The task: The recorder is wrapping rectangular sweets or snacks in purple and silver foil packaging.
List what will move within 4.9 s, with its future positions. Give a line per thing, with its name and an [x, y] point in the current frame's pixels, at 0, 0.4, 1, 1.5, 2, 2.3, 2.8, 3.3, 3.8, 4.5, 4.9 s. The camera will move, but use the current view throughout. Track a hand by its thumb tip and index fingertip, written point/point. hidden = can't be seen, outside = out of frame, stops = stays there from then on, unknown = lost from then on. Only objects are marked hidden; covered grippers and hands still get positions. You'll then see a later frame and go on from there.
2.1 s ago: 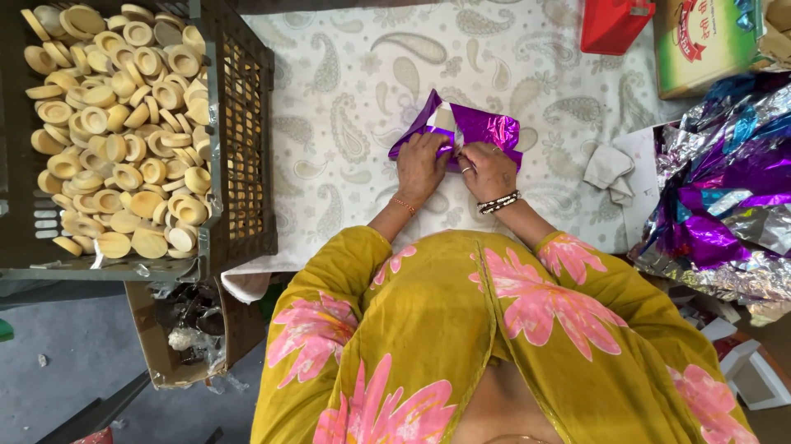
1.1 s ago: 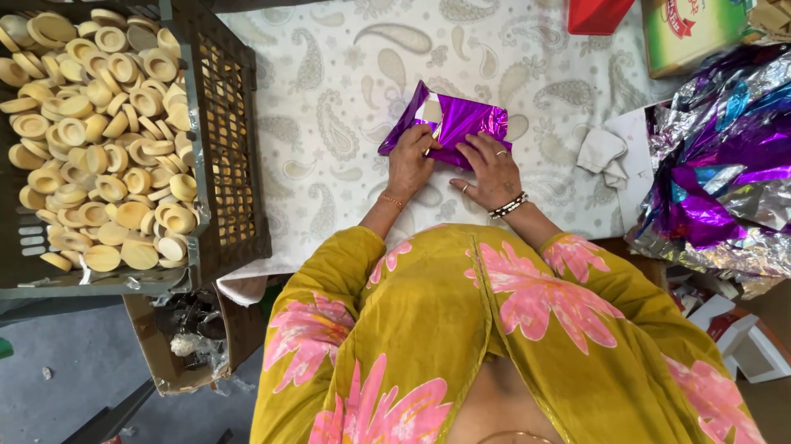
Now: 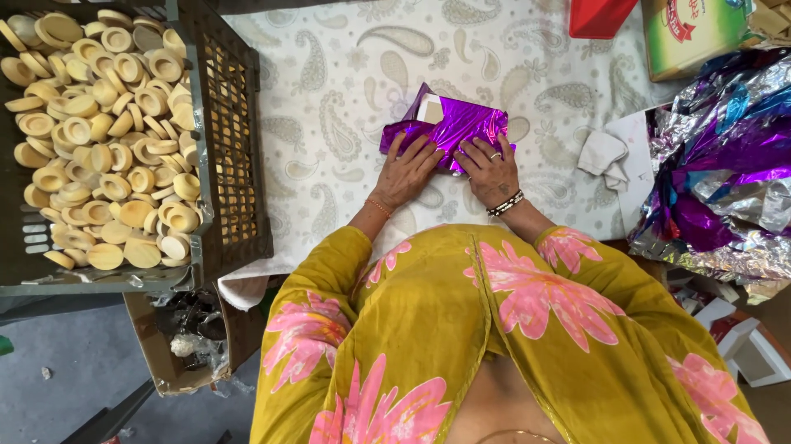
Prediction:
box in purple foil wrapping: [451, 131] [453, 131] [456, 126] [456, 105] [459, 110] [458, 116] stops
left hand: [429, 165]/[440, 150] [432, 162]/[443, 148] [428, 152]/[446, 140] [450, 115]/[454, 98] [449, 113]/[449, 94] [449, 124]/[446, 61] [446, 129]/[454, 111] [447, 125]/[453, 110] [448, 124]/[454, 110] [448, 127]/[456, 106] [456, 124]/[459, 107]
right hand: [470, 168]/[456, 153] [474, 169]/[459, 157] [467, 164]/[464, 151] [477, 143]/[480, 104] [481, 131]/[482, 97] [481, 135]/[479, 103] [484, 135]/[480, 107] [494, 134]/[480, 115] [489, 144]/[480, 136] [481, 120]/[482, 114] [480, 120]/[481, 116]

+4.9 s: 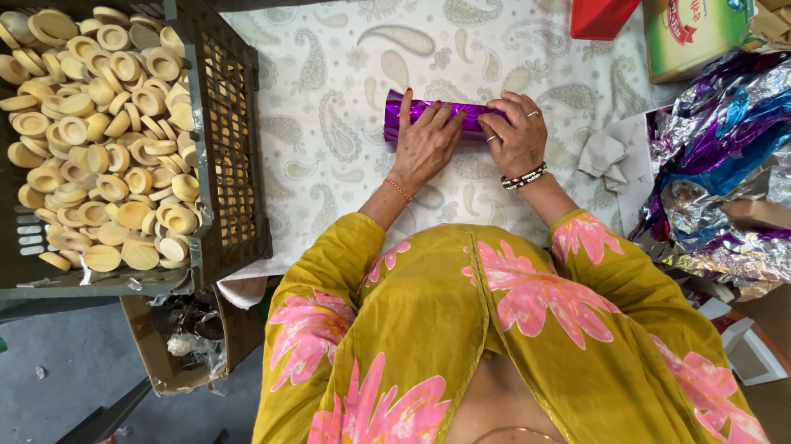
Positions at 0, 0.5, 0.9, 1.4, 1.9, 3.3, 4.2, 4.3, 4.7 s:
left hand: [458, 128]/[461, 111] [466, 119]/[457, 121] [463, 116]/[455, 118] [457, 130]/[461, 107] [452, 128]/[461, 106] [450, 129]/[459, 109] [443, 126]/[456, 101] [443, 128]/[456, 103] [413, 138]/[399, 102]
right hand: [482, 124]/[484, 119] [495, 128]/[483, 121] [503, 129]/[499, 126] [500, 118]/[497, 115] [479, 114]/[480, 109] [494, 133]/[481, 101] [490, 127]/[493, 103] [482, 131]/[485, 100] [481, 131]/[482, 106]

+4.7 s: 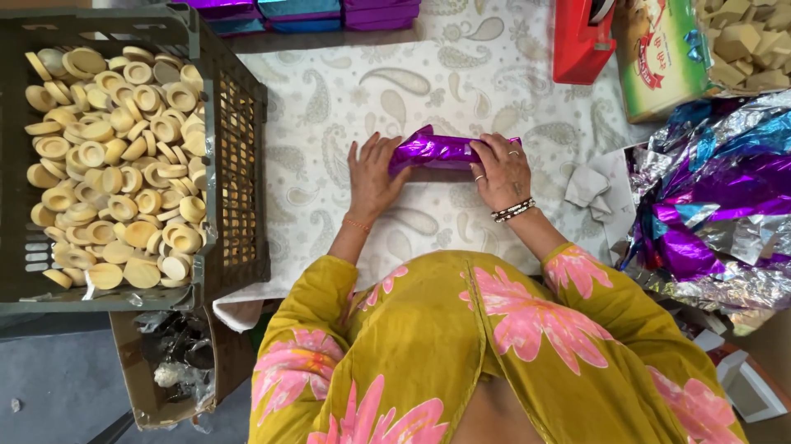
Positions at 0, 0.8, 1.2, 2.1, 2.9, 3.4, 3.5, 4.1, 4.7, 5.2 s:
box in purple foil wrapping: [446, 153] [448, 160] [453, 166] [453, 133] [465, 133] [460, 169] [459, 177] [468, 160] [461, 162] [457, 165]
left hand: [410, 170]/[397, 137] [395, 194]/[383, 170] [373, 175]/[400, 176] [427, 167]/[420, 144] [416, 169]/[432, 165] [441, 186]/[426, 124] [454, 197]/[454, 128] [446, 185]/[442, 154] [444, 185]/[438, 153] [451, 155]/[447, 128]
right hand: [473, 166]/[474, 143] [446, 173]/[441, 136] [474, 173]/[457, 163] [496, 164]/[507, 138] [488, 151]/[483, 146] [473, 182]/[479, 143] [473, 192]/[470, 145] [497, 149]/[547, 90] [470, 179]/[478, 157] [466, 181]/[476, 155]

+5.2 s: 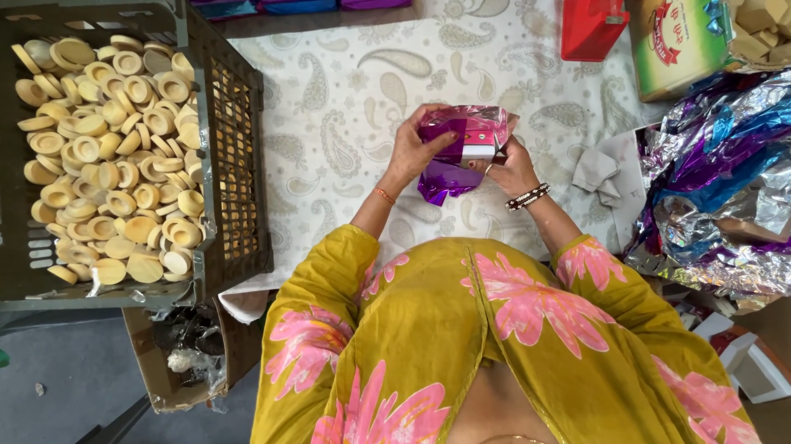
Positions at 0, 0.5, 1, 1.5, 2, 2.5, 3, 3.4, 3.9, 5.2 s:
left hand: [455, 138]/[451, 109] [435, 178]/[416, 109] [457, 161]/[449, 123] [459, 162]/[447, 118] [461, 162]/[446, 119] [465, 160]/[450, 117] [466, 155]/[455, 126] [467, 144]/[460, 133] [447, 154]/[445, 128] [440, 162]/[429, 130]
right hand: [472, 164]/[482, 137] [475, 164]/[483, 140] [476, 163]/[491, 133] [500, 144]/[508, 140] [522, 138]/[524, 131] [490, 145]/[492, 130] [478, 146]/[482, 127] [479, 144]/[484, 136] [484, 148]/[487, 138] [491, 150]/[487, 127]

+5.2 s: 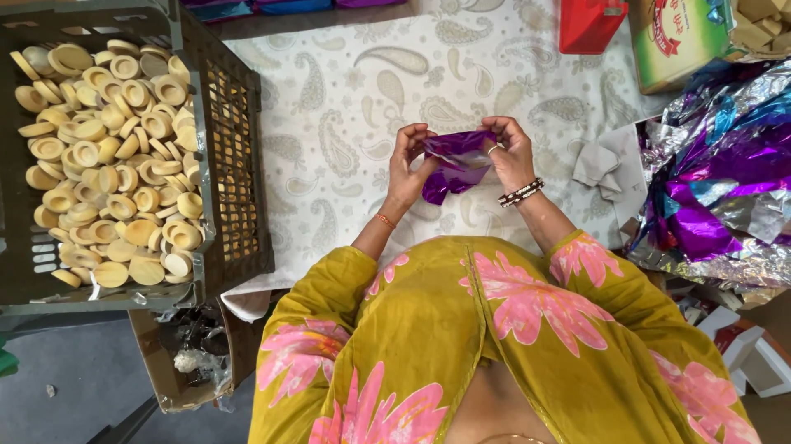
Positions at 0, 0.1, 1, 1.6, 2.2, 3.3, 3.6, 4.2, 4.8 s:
left hand: [437, 160]/[425, 128] [426, 163]/[424, 127] [454, 156]/[441, 123] [447, 161]/[428, 131] [430, 161]/[424, 149] [450, 150]/[436, 131] [451, 139]/[443, 117] [454, 137]/[440, 115] [453, 156]/[443, 126]
right hand: [489, 146]/[484, 123] [482, 135]/[483, 122] [479, 155]/[479, 125] [467, 137]/[460, 128] [461, 127]/[456, 120] [458, 127]/[454, 123] [480, 127]/[480, 103] [459, 157]/[480, 120] [471, 153]/[476, 132]

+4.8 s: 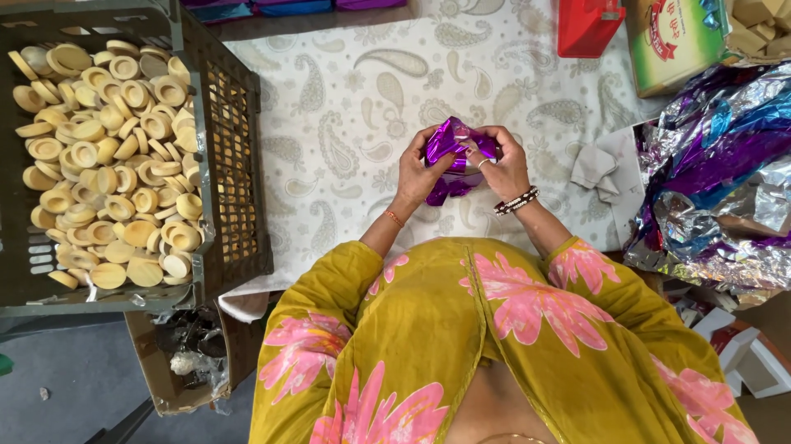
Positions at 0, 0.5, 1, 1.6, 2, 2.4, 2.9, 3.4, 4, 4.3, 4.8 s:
left hand: [453, 157]/[443, 127] [447, 162]/[452, 151] [446, 168]/[455, 155] [449, 167]/[453, 155] [445, 168]/[451, 162] [446, 164]/[449, 159] [452, 169]/[450, 158] [451, 158]/[449, 147] [455, 167]/[450, 159] [448, 170]/[454, 153] [444, 165]/[456, 153]
right hand: [470, 154]/[476, 134] [485, 161]/[476, 148] [491, 164]/[478, 153] [493, 165]/[482, 157] [492, 161]/[482, 159] [475, 170]/[481, 153] [484, 154]/[487, 141] [488, 150]/[490, 144] [483, 173]/[488, 162] [483, 173]/[485, 161] [545, 139]/[543, 127]

